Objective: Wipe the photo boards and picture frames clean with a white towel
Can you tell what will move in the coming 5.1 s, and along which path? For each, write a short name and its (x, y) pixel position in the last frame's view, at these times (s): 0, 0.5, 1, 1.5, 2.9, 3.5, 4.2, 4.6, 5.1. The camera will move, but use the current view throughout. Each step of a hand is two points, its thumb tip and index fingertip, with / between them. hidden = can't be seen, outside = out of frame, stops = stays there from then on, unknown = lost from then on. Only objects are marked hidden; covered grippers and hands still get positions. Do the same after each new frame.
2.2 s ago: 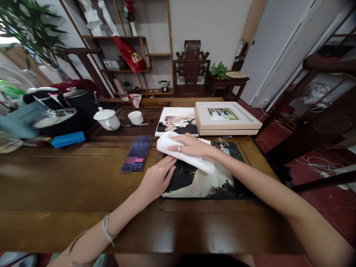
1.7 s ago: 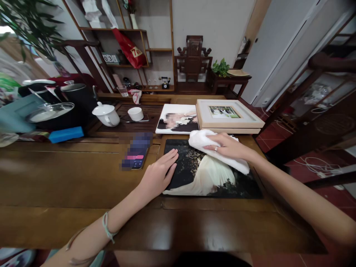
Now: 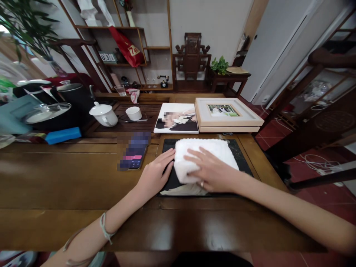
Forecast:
white towel: (204, 159) (207, 152) (210, 189) (221, 145) (228, 199) (229, 196) (234, 174) (226, 157) (221, 185)
right hand: (199, 182)/(188, 178) (205, 170)/(195, 166) (209, 216)/(200, 214) (216, 155)/(210, 154) (235, 223)/(230, 228) (238, 221)/(229, 225) (241, 199)/(234, 203) (229, 172)/(225, 174) (233, 210)/(220, 214)

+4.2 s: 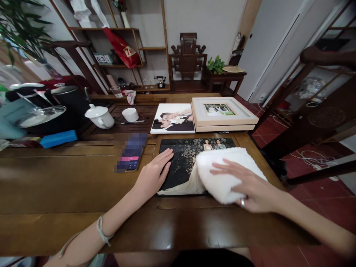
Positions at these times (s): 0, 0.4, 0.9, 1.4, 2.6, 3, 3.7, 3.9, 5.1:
white towel: (229, 172) (221, 155) (216, 184) (221, 147) (203, 176) (192, 195) (182, 148) (193, 147) (203, 148)
right hand: (236, 196)/(229, 200) (225, 170)/(221, 172) (228, 207)/(216, 212) (216, 159)/(209, 158) (191, 206)/(182, 196) (174, 231)/(171, 220) (167, 149)/(166, 150) (180, 150)/(176, 150) (198, 166)/(188, 163)

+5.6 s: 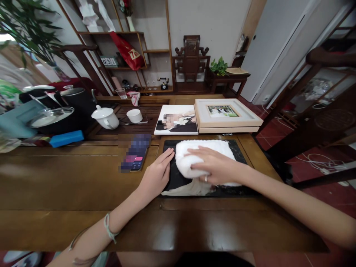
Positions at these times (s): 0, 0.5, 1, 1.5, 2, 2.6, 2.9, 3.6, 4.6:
white towel: (206, 158) (199, 198) (205, 150) (204, 179) (207, 160) (214, 145) (205, 190) (214, 171) (213, 179)
right hand: (201, 177)/(190, 172) (173, 226)/(175, 211) (194, 163)/(184, 156) (205, 206)/(189, 203) (204, 180)/(190, 178) (207, 158)/(199, 154) (204, 217)/(191, 216) (212, 195)/(199, 193) (215, 203)/(207, 204)

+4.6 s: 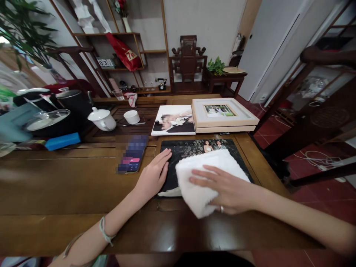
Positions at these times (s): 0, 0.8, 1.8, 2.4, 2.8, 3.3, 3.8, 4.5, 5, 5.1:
white towel: (210, 179) (220, 193) (227, 170) (222, 170) (222, 154) (211, 183) (213, 155) (207, 148) (203, 158) (203, 150)
right hand: (212, 203)/(204, 203) (228, 219)/(216, 220) (232, 189)/(227, 189) (228, 189)/(222, 189) (216, 164)/(208, 163) (215, 205)/(203, 205) (210, 173)/(199, 170) (200, 164)/(192, 161) (197, 175)/(188, 171) (195, 163)/(187, 158)

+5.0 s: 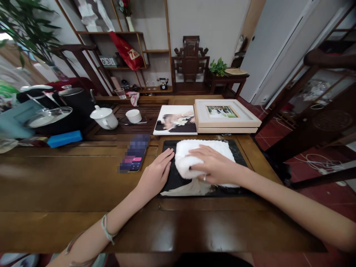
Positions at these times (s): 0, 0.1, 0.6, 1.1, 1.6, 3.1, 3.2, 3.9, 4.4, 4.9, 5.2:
white towel: (205, 159) (206, 150) (200, 192) (197, 195) (206, 156) (208, 150) (205, 148) (207, 148) (204, 176) (211, 161) (206, 182)
right hand: (200, 175)/(190, 171) (197, 163)/(189, 158) (175, 213)/(179, 210) (180, 217)/(181, 216) (192, 154)/(189, 155) (201, 162)/(193, 158) (199, 163)/(191, 160) (200, 160)/(192, 157) (204, 200)/(192, 199) (207, 181)/(197, 179) (209, 206)/(196, 206)

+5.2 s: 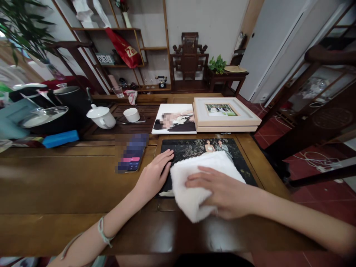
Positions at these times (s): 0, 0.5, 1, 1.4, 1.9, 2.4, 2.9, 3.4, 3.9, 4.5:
white towel: (206, 182) (216, 156) (217, 155) (221, 163) (232, 159) (224, 189) (237, 153) (219, 181) (224, 149) (217, 159)
right hand: (208, 207)/(195, 206) (212, 175)/(202, 173) (214, 171)/(206, 170) (217, 184)/(207, 182) (224, 175)/(216, 173) (223, 216)/(213, 214) (229, 162)/(224, 161) (226, 204)/(211, 205) (219, 158)/(217, 159) (210, 173)/(207, 173)

